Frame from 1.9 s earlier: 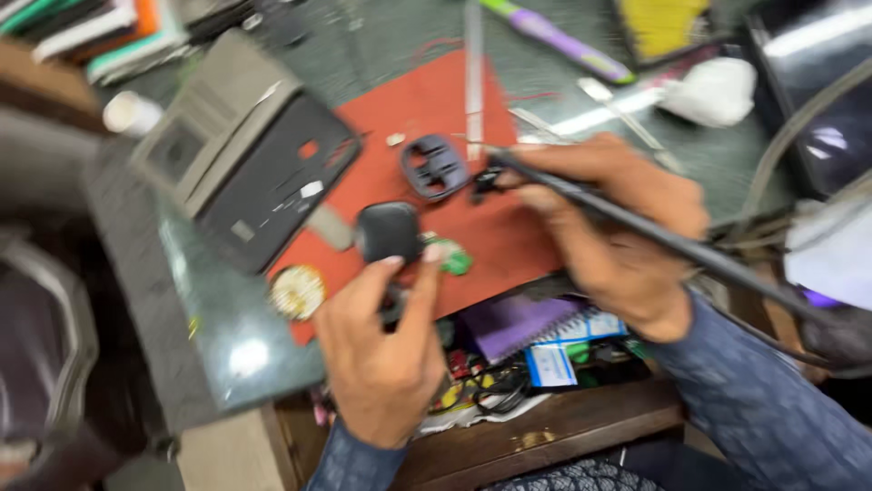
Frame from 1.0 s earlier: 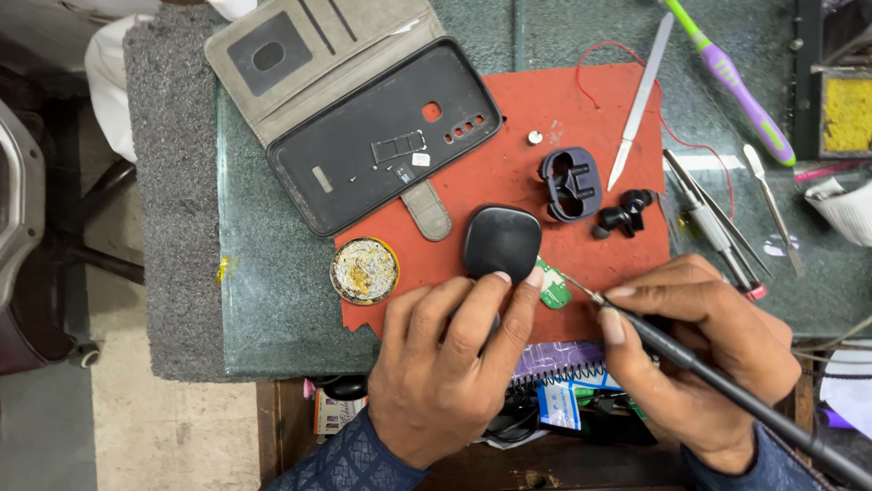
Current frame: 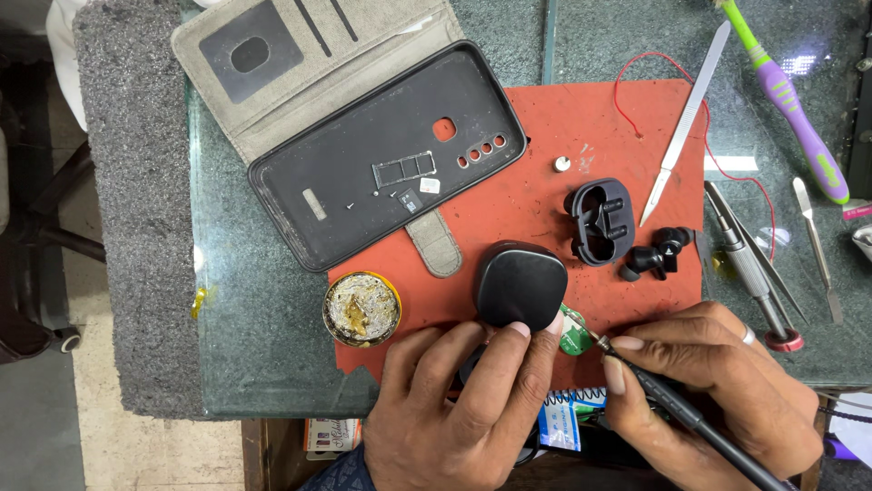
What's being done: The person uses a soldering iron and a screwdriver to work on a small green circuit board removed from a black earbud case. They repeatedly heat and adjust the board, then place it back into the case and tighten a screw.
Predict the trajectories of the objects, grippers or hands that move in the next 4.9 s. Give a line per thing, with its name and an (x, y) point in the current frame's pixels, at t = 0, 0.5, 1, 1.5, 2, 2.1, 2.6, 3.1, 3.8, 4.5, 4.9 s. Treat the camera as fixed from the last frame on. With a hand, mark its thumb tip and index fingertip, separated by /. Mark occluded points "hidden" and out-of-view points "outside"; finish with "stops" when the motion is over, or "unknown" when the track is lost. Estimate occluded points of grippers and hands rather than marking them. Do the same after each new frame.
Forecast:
black soldering iron: (692, 420) (672, 427) (671, 428) (672, 426) (668, 426) (667, 426) (672, 430) (668, 428) (667, 427) (704, 410) (695, 426)
right hand: (601, 356)/(637, 340) (589, 356)/(624, 345) (593, 352)/(626, 344) (593, 354)/(623, 345) (589, 358)/(618, 347) (589, 358)/(619, 347) (591, 355)/(621, 346) (590, 355)/(618, 344) (588, 355)/(616, 344) (612, 349)/(650, 332) (606, 354)/(646, 354)

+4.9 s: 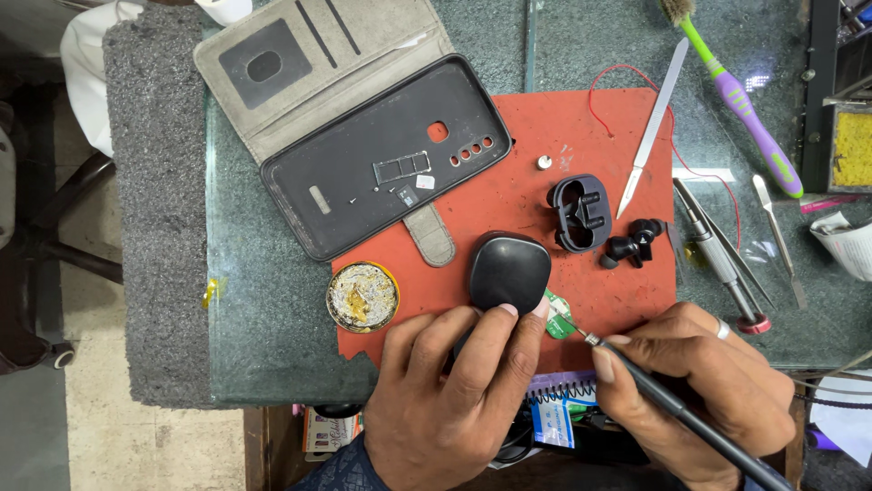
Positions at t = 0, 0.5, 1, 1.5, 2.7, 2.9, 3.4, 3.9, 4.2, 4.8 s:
black soldering iron: (677, 409) (661, 405) (657, 408) stops
right hand: (593, 346)/(630, 344) (578, 340)/(620, 344) (575, 344)/(615, 348) (575, 346)/(615, 347) (575, 343)/(615, 349) stops

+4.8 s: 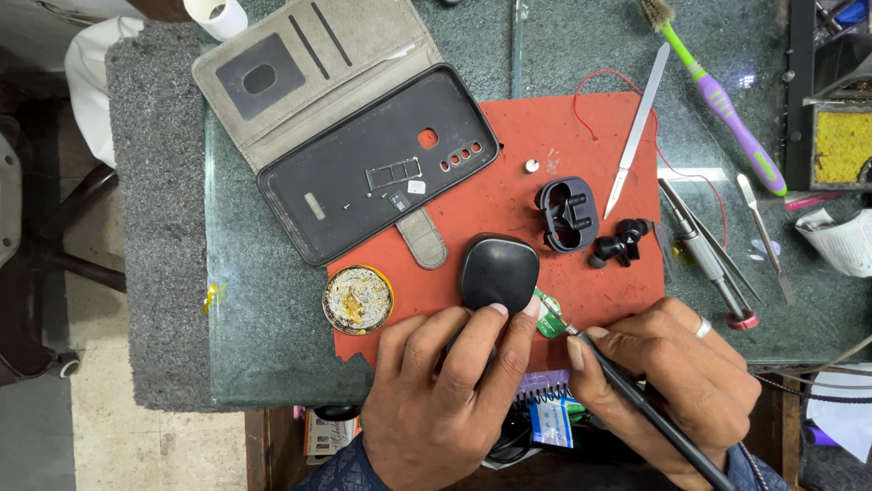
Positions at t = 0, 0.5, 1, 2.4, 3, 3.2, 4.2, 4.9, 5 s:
black soldering iron: (644, 405) (645, 404) (645, 404) (644, 404) (657, 406) (674, 403) outside outside outside
right hand: (569, 338)/(606, 347) (571, 337)/(606, 347) (570, 340)/(603, 349) (571, 340)/(604, 346) (578, 336)/(613, 343) (595, 335)/(626, 337) (871, 268)/outside outside outside

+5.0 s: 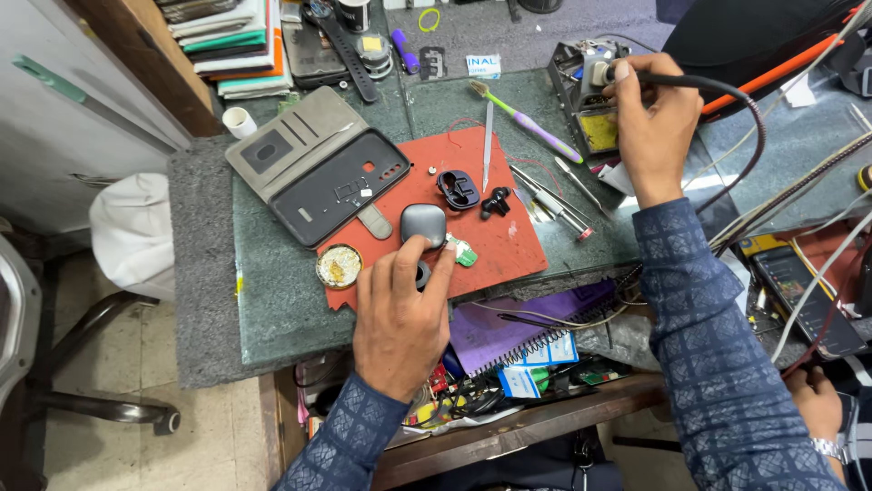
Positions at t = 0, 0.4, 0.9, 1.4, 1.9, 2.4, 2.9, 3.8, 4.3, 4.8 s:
steel scalpel blade: (523, 201) (523, 201) (517, 208) (510, 214) stops
left hand: (434, 289)/(446, 247) (435, 287)/(448, 244) (441, 293)/(454, 247) (441, 298)/(452, 240) (437, 290)/(432, 242) (437, 290)/(431, 257) (440, 292)/(436, 259) (442, 291)/(439, 263) stops
right hand: (619, 71)/(624, 69) (541, 207)/(548, 194) (534, 203)/(540, 195) (526, 214)/(529, 206) (523, 228)/(518, 216) (458, 286)/(473, 241) (473, 273)/(470, 244) (485, 282)/(467, 254) (496, 289)/(460, 258) (493, 290)/(463, 260)

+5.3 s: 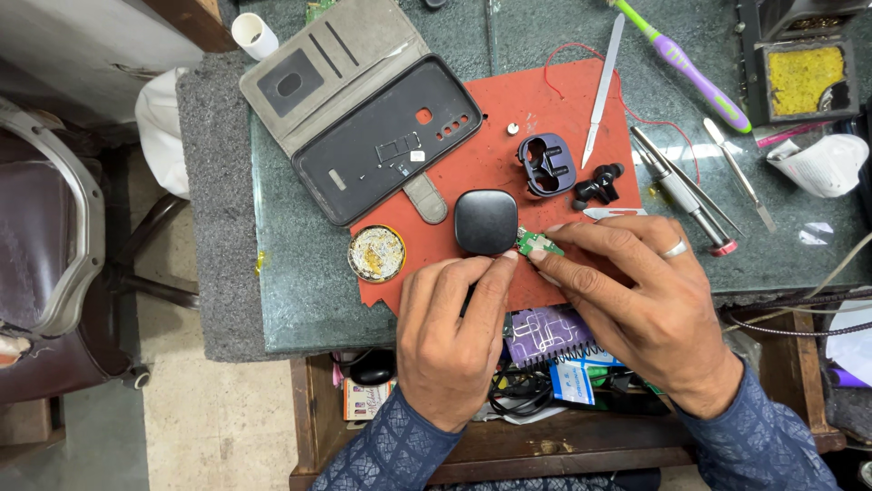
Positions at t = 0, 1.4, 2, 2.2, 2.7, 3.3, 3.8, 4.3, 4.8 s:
small green circuit board: (538, 245) (548, 243) (545, 244) (532, 254) (539, 269) stops
black earbud case shell: (485, 222) (488, 205) (487, 207) (484, 218) (488, 241) stops
left hand: (495, 286)/(508, 250) (517, 265)/(516, 232) (515, 266)/(514, 236) (510, 279)/(513, 249) (496, 308)/(500, 275) (498, 324)/(509, 279) (503, 322)/(514, 285) (502, 319)/(509, 276) (499, 308)/(500, 278)
right hand: (562, 283)/(538, 248) (571, 230)/(564, 213) (573, 237)/(560, 220) (578, 271)/(556, 245) (570, 311)/(544, 279) (573, 323)/(541, 287) (570, 326)/(541, 288) (541, 309)/(544, 272) (555, 318)/(536, 274)

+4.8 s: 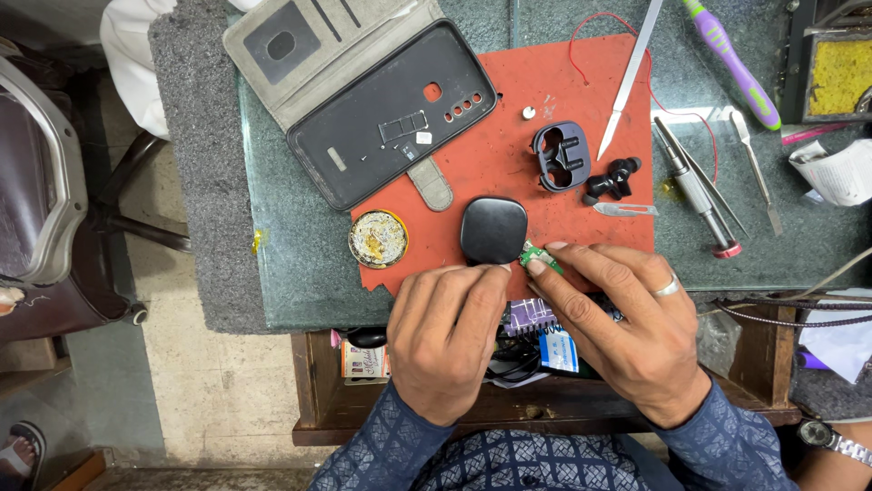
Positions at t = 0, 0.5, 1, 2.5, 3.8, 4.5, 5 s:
left hand: (497, 287)/(501, 261) (506, 272)/(482, 246) (516, 267)/(470, 217) (493, 291)/(509, 258) (491, 301)/(509, 257) (501, 301)/(510, 257) (506, 295)/(514, 255)
right hand: (550, 298)/(537, 259) (552, 295)/(535, 260) (548, 293)/(533, 259) (548, 293)/(535, 255) (551, 291)/(536, 252) (558, 290)/(554, 253) (788, 135)/(862, 73)

